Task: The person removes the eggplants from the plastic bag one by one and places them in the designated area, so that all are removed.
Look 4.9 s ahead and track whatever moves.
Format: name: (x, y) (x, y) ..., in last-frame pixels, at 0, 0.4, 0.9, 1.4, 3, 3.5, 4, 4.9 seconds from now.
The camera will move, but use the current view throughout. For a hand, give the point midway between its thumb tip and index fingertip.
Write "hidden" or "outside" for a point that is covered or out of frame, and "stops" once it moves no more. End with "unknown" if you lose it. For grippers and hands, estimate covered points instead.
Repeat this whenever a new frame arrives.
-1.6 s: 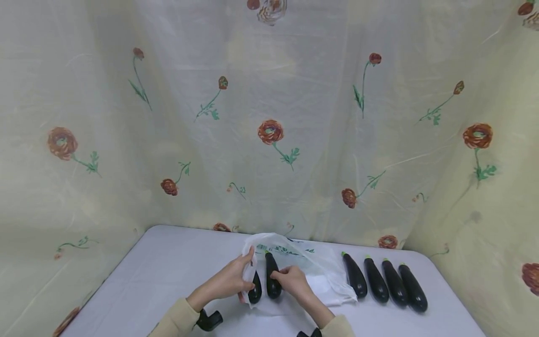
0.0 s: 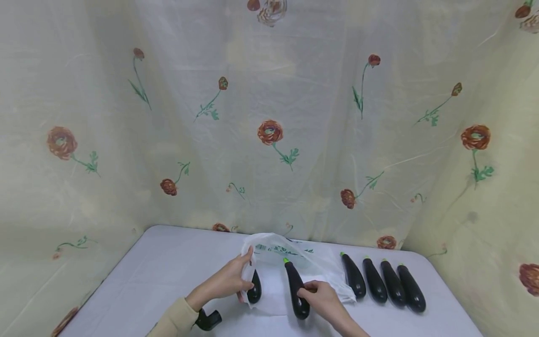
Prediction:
dark purple eggplant: (296, 289) (308, 298) (326, 304) (342, 309) hidden hidden (363, 322) (363, 322)
right hand: (305, 281) (316, 289) (331, 296) (348, 304) unknown

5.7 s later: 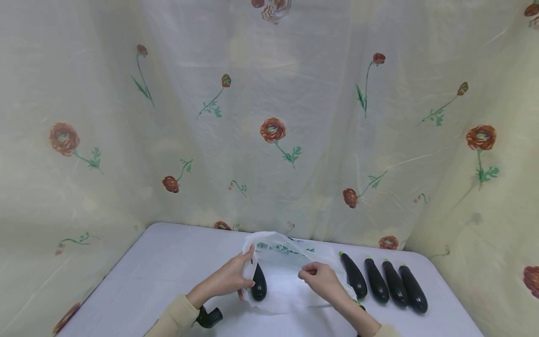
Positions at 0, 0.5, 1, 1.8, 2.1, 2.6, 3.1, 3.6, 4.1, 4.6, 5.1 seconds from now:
dark purple eggplant: (259, 283) (259, 283) (259, 283) (259, 283) (259, 283) (259, 283) (263, 280) (273, 278) (286, 284) (299, 291) (313, 294)
right hand: (305, 265) (289, 261) (276, 263) (269, 264) (266, 266) (264, 269) (271, 268) (282, 268) (295, 273) (307, 280) (322, 283)

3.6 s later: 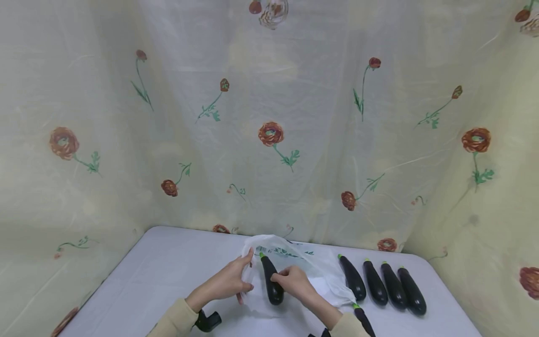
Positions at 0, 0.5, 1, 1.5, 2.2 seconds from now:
dark purple eggplant: (272, 281) (285, 286) (297, 293) (312, 296) (343, 307)
right hand: (280, 271) (294, 276) (305, 283) (321, 286) (349, 296)

